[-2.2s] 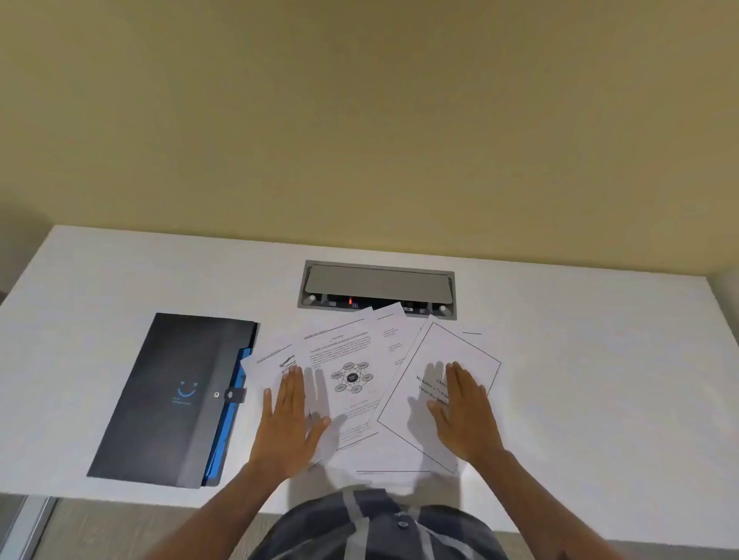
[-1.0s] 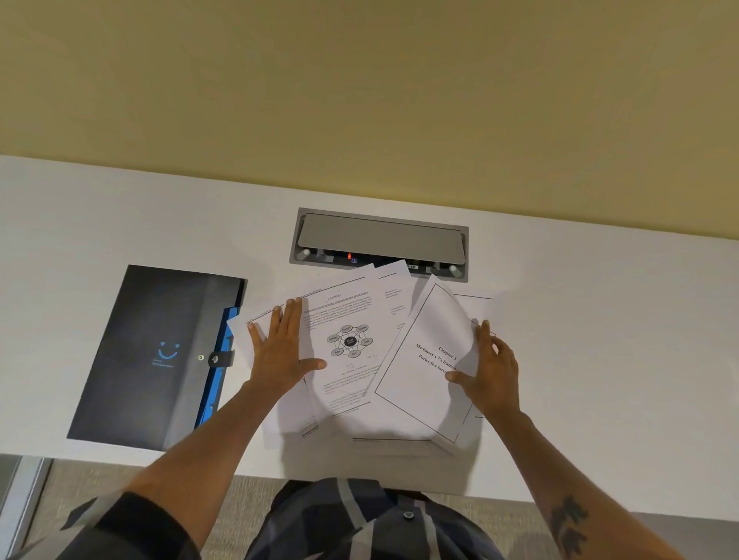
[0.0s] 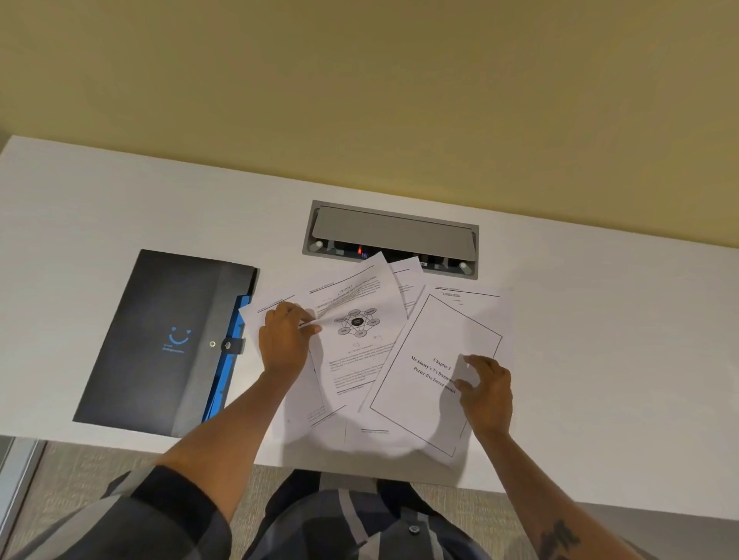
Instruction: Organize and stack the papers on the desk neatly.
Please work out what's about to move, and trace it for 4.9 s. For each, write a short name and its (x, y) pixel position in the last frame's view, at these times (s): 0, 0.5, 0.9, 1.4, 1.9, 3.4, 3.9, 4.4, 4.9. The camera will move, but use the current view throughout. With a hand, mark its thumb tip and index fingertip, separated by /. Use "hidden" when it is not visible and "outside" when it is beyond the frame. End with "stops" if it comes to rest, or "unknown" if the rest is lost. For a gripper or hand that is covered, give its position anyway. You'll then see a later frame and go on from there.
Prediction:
paper stack with bordered chapter title page: (436, 372) (435, 374) (438, 374) (407, 384) (367, 377) (342, 388) (351, 378) (361, 408) (358, 413)
sheet with circle diagram: (357, 329) (354, 326) (350, 344) (341, 373) hidden hidden hidden hidden hidden
printed text sheet: (479, 307) (479, 307) (479, 307) (479, 307) (479, 307) (509, 343) (503, 332) hidden hidden
left hand: (321, 325)/(309, 320) (314, 326)/(301, 313) (313, 343)/(297, 311) (323, 356)/(315, 324) (326, 356)/(319, 348) (300, 369)/(287, 353) (307, 359)/(304, 340) (316, 379)/(316, 373) (311, 381)/(289, 369)
right hand: (458, 388)/(463, 362) (454, 387)/(510, 327) (463, 381)/(530, 331) (435, 356)/(450, 332) (398, 342)/(405, 317) (539, 348)/(546, 350) (534, 330)/(540, 326) (421, 372)/(407, 362) (397, 357)/(382, 364)

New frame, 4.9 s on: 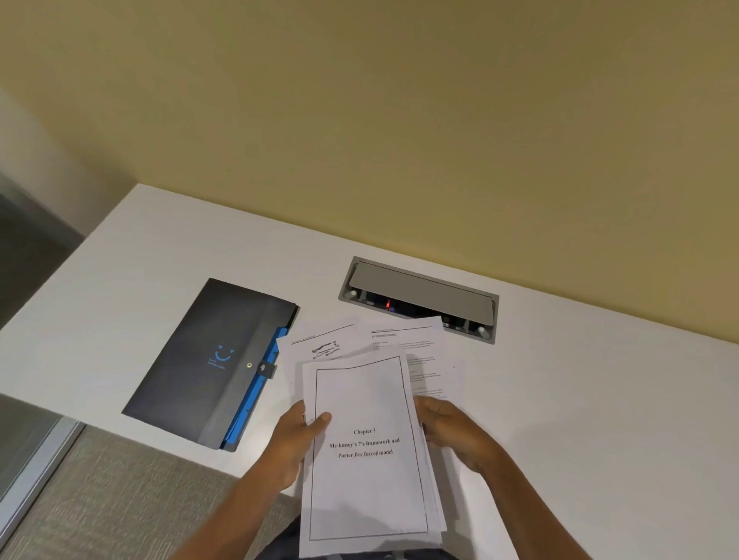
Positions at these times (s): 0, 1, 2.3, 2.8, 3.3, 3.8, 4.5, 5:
paper stack with bordered chapter title page: (367, 448) (342, 432) (360, 448) (325, 449) (330, 446) (333, 437) (351, 435) (335, 445)
sheet with text paragraphs: (421, 358) (420, 385) hidden hidden hidden hidden hidden hidden
sheet with printed table: (454, 381) (454, 381) (454, 381) (419, 416) (422, 412) (464, 419) (433, 439) hidden
left hand: (329, 409)/(311, 398) (301, 407)/(298, 401) (325, 420)/(318, 412) (282, 433)/(284, 422) (286, 428)/(287, 420) (290, 416)/(292, 408) (310, 410)/(309, 408) (293, 428)/(294, 420)
right hand: (409, 398)/(395, 404) (431, 369)/(432, 349) (395, 406)/(390, 382) (422, 406)/(453, 353) (428, 421)/(458, 369) (488, 405)/(494, 394) (426, 395)/(412, 389) (367, 391)/(354, 394)

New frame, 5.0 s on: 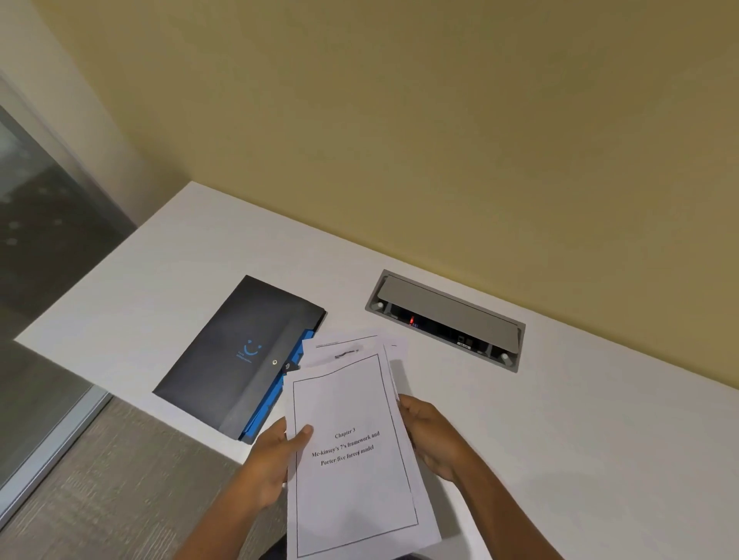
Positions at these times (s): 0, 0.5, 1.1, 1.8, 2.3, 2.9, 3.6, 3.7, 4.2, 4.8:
paper stack with bordered chapter title page: (351, 450) (313, 446) (314, 439) (371, 438) (413, 403) (442, 372) (434, 392) (435, 392) (432, 395) (414, 419)
sheet with black logo: (351, 350) (370, 377) (377, 381) (434, 436) hidden hidden hidden hidden hidden hidden
left hand: (311, 428)/(313, 420) (272, 434)/(275, 425) (273, 426)/(276, 415) (333, 413)/(330, 413) (379, 373)/(378, 353) (404, 366)/(400, 343) (397, 390)/(390, 365) (400, 390)/(395, 366) (397, 393)/(394, 369) (357, 390)/(359, 381)
right hand: (387, 401)/(374, 402) (374, 382)/(404, 331) (386, 397)/(396, 388) (407, 404)/(400, 403) (444, 410)/(459, 380) (468, 389)/(480, 376) (447, 411)/(465, 396) (447, 409)/(464, 396) (449, 413)/(463, 404) (437, 424)/(440, 421)

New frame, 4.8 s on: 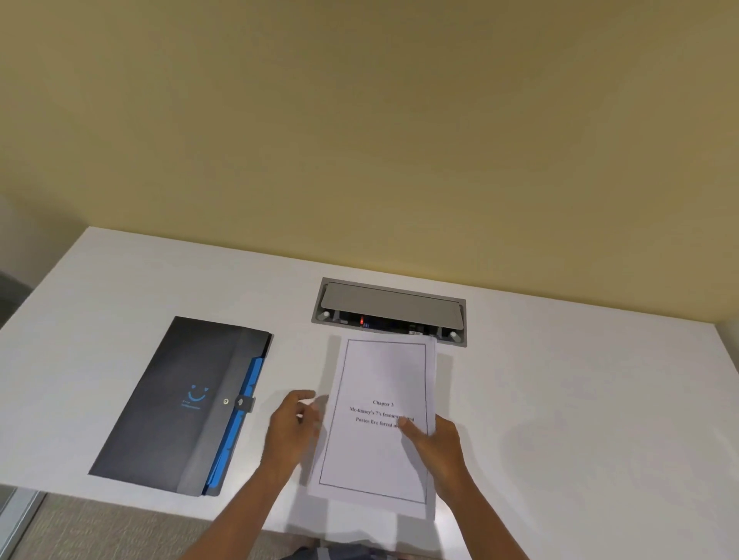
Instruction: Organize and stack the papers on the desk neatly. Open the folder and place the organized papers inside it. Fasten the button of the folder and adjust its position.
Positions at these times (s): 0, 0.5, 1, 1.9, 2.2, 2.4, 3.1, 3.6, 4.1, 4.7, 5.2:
black and blue smiley folder: (185, 403) (183, 402) (179, 398) (362, 413) (367, 411) (363, 409) (367, 409) (379, 409) (379, 411) (379, 414) (376, 418)
paper stack with bordered chapter title page: (378, 420) (407, 444) (410, 446) (510, 404) (463, 396) (445, 405) (413, 405) (393, 400) (389, 400) (394, 408) hidden
left hand: (316, 407)/(315, 398) (227, 446)/(200, 413) (209, 428)/(196, 393) (346, 415)/(351, 380) (357, 419)/(367, 382) (355, 422)/(369, 385) (380, 417)/(376, 383) (375, 418)/(370, 382) (379, 416)/(373, 383) (390, 417)/(381, 386) (421, 431)/(417, 407)
right hand: (400, 419)/(403, 415) (424, 449)/(425, 446) (430, 452)/(433, 449) (537, 407)/(540, 408) (489, 395)/(494, 392) (469, 400)/(469, 387) (422, 383)/(426, 368) (387, 391)/(399, 376) (379, 398)/(391, 383) (403, 399)/(406, 397) (429, 423)/(430, 408)

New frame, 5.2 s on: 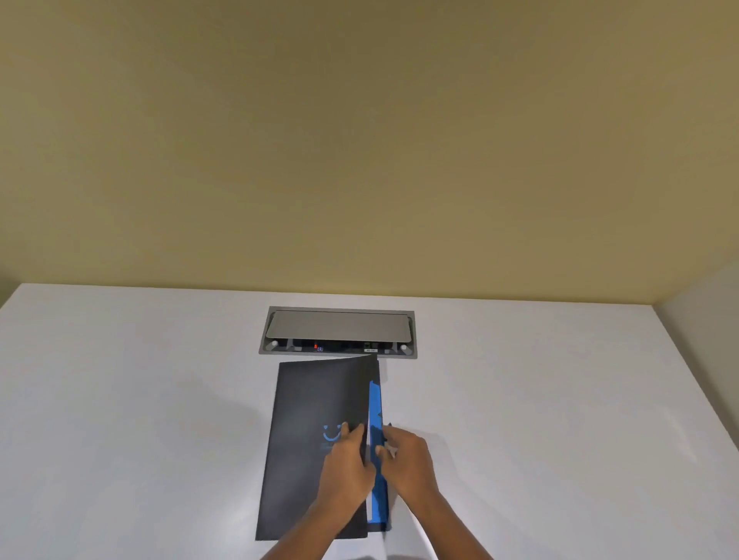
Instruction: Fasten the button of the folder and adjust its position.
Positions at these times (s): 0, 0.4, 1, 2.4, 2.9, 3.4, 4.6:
black and blue smiley folder: (324, 445) (317, 440) (318, 441) (319, 440) (304, 445) (207, 445) (198, 349)
left hand: (372, 452)/(368, 428) (350, 467)/(337, 422) (338, 474)/(325, 425) (259, 442)/(261, 430) (236, 460)/(256, 440) (130, 467)/(146, 447) (157, 351)/(160, 347)
right hand: (379, 442)/(380, 426) (402, 450)/(398, 444) (364, 432)/(362, 425) (384, 436)/(381, 436) (370, 457)/(358, 442) (272, 439)/(266, 432) (228, 364)/(244, 346)

